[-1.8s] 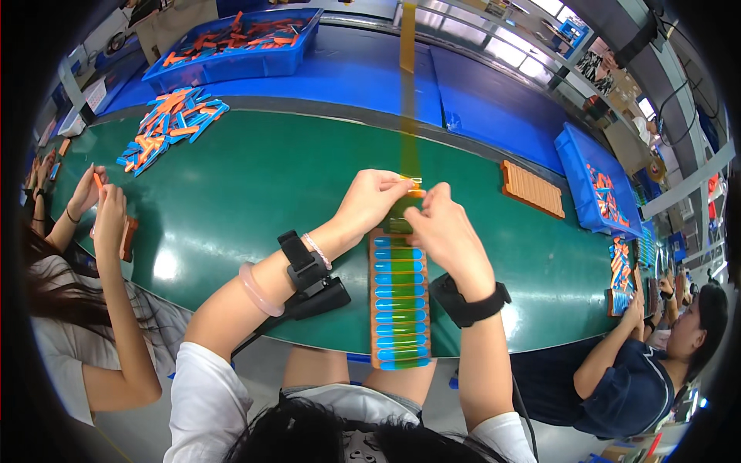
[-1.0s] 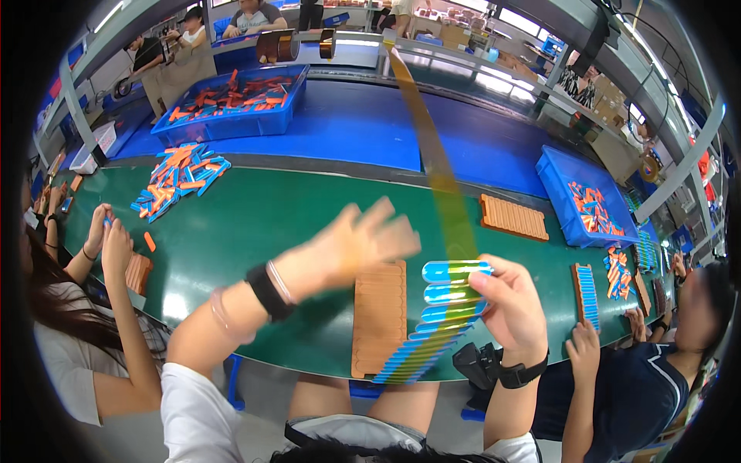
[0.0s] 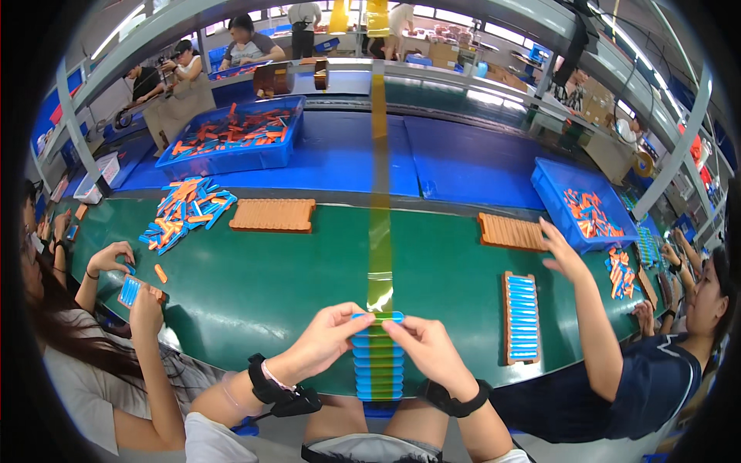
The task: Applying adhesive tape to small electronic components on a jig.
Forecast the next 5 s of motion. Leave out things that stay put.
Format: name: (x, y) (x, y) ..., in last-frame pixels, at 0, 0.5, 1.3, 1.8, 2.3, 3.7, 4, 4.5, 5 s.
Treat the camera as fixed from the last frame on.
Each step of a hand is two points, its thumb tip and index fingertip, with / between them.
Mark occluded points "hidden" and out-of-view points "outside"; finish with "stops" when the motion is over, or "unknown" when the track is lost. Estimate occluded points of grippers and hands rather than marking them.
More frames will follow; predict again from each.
amber tape strip with blue components: (380, 284) (351, 285) (339, 292) (343, 290) (340, 288) (378, 216) (415, 221) (433, 244) (419, 255)
orange grooved jig: (521, 318) (520, 318) (428, 317) (429, 316) (411, 311) (365, 284) (365, 284) (371, 301) (369, 331)
left hand: (367, 318)/(373, 320) (345, 314)/(354, 318) (332, 314)/(342, 317) (335, 315)/(344, 317) (332, 315)/(345, 318) (363, 342)/(366, 342) (365, 383)/(366, 374) (357, 357)/(348, 330) (378, 400)/(371, 368)
right hand: (386, 329)/(385, 332) (511, 365)/(552, 323) (442, 376)/(440, 356) (445, 377)/(455, 341) (424, 364)/(444, 300) (390, 87)/(383, 89) (435, 34)/(418, 38) outside outside

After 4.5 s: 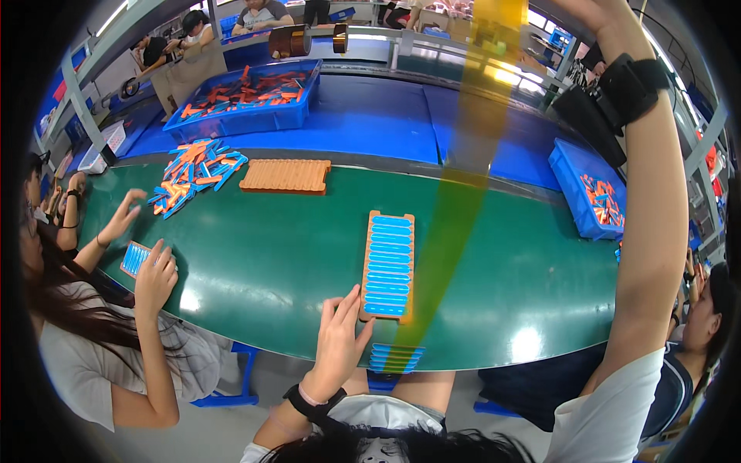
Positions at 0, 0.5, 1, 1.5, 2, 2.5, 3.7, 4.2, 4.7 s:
amber tape strip with blue components: (457, 208) (441, 219) (411, 236) (400, 236) (393, 240) (389, 246) stops
orange grooved jig: (388, 266) (384, 298) stops
left hand: (369, 324)/(361, 295) (388, 371)/(383, 337) (400, 383)/(383, 361) (395, 388)/(393, 368) (397, 392)/(394, 370) (400, 390)/(394, 369) (400, 394)/(397, 370) (402, 391)/(396, 371) (400, 391)/(396, 363)
right hand: outside outside (434, 51)/(426, 51) (416, 78)/(409, 79) (401, 94)/(394, 96) (398, 107)/(393, 110) (404, 104)/(400, 106) stops

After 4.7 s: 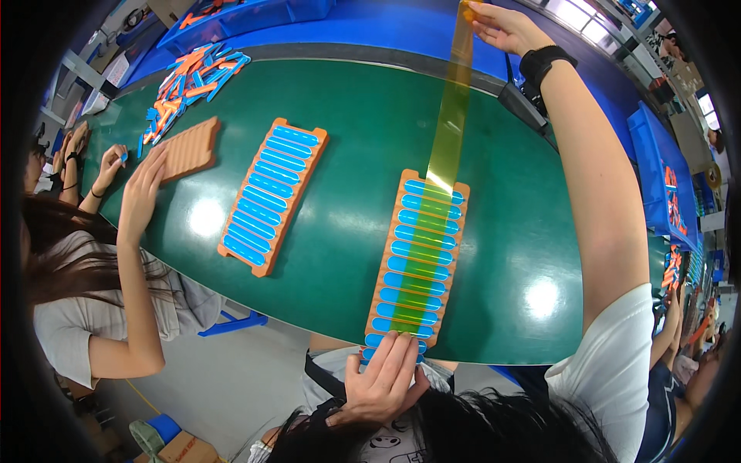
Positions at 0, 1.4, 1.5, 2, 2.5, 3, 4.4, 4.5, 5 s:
amber tape strip with blue components: (440, 185) (442, 182) (442, 182) (440, 180) (439, 166) (438, 156) (446, 135) (450, 129) (444, 127)
left hand: (412, 370)/(415, 342) (422, 369)/(413, 336) (421, 365)/(412, 332) (423, 360)/(417, 312) (425, 318)/(419, 267) (427, 285)/(424, 235) (431, 259)/(428, 214) (429, 262)/(430, 216) (398, 250)/(423, 224)
right hand: (477, 5)/(469, 5) (468, 16)/(463, 19) (471, 18)/(466, 21) (467, 17)/(462, 19) (461, 17)/(454, 20) (459, 15)/(452, 18) outside outside outside

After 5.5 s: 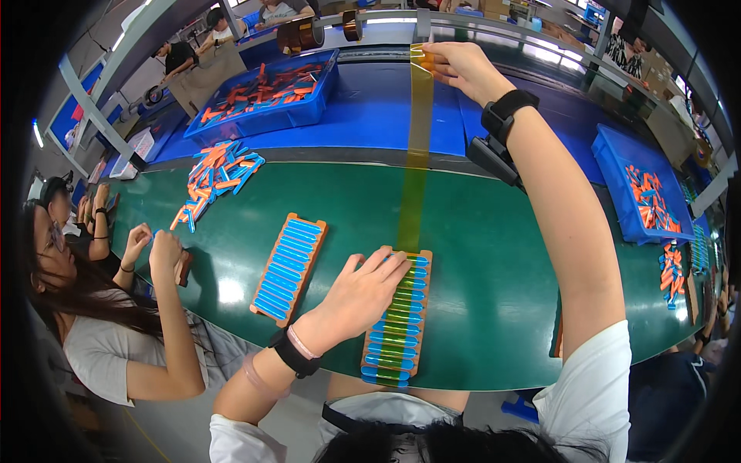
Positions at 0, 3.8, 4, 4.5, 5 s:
amber tape strip with blue components: (411, 214) (360, 259) (386, 245) (414, 233) (413, 234)
orange grooved jig: (289, 269) (393, 296) (388, 303) (398, 294) (401, 293)
left hand: (390, 292)/(409, 262) (373, 391)/(371, 337) (379, 387)/(377, 357) (414, 401)/(358, 341) (403, 382)/(392, 370)

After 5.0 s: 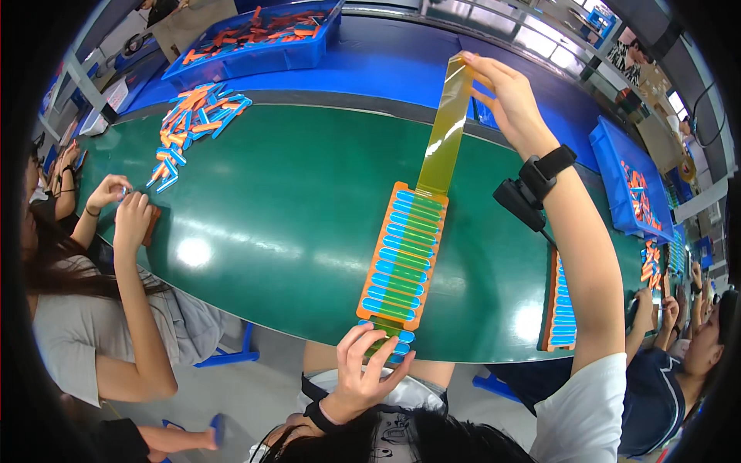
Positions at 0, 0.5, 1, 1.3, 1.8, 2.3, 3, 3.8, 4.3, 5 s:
amber tape strip with blue components: (433, 191) (480, 212) (532, 222) (556, 223) (558, 228) (563, 225) (500, 230) (454, 214) (440, 221) (434, 226)
orange grooved jig: (403, 256) (403, 256) (403, 256) (403, 256) (403, 256) (399, 255) (415, 274) stops
left hand: (403, 355)/(396, 343) (397, 354)/(375, 312) (401, 356)/(380, 312) (396, 347)/(404, 316) (388, 319)/(409, 284) (366, 323)/(335, 255) (429, 387)/(406, 325) (423, 362)/(427, 348) (424, 363)/(419, 346) (419, 365)/(419, 346)
right hand: (474, 58)/(461, 57) (586, 53)/(558, 37) (633, 82)/(601, 62) (655, 84)/(620, 57) (665, 92)/(628, 61) (677, 82)/(634, 42) unknown

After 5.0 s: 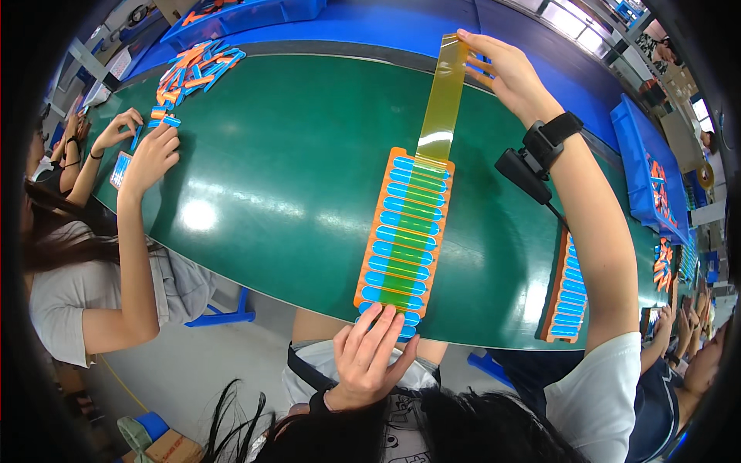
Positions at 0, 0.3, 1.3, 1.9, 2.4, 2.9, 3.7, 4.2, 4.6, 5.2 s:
amber tape strip with blue components: (427, 179) (426, 178) (421, 185) (425, 176) (421, 176) (423, 175) (417, 184) (416, 174) (420, 164) (419, 157)
left hand: (402, 340)/(401, 319) (402, 340)/(400, 317) (404, 339)/(402, 309) (414, 336)/(401, 310) (418, 343)/(397, 310) (406, 337)/(395, 295) (416, 299)/(401, 250) (419, 262)/(409, 213) (422, 252)/(410, 202) (425, 224)/(412, 176)
right hand: (463, 34)/(456, 39) (457, 36)/(451, 42) (447, 52)/(446, 54) (461, 37)/(452, 39) (453, 45)/(447, 46) (452, 49)/(446, 50) (444, 57)/(438, 59) (446, 57)/(441, 58) (457, 46)/(448, 50) (446, 35)/(441, 41)

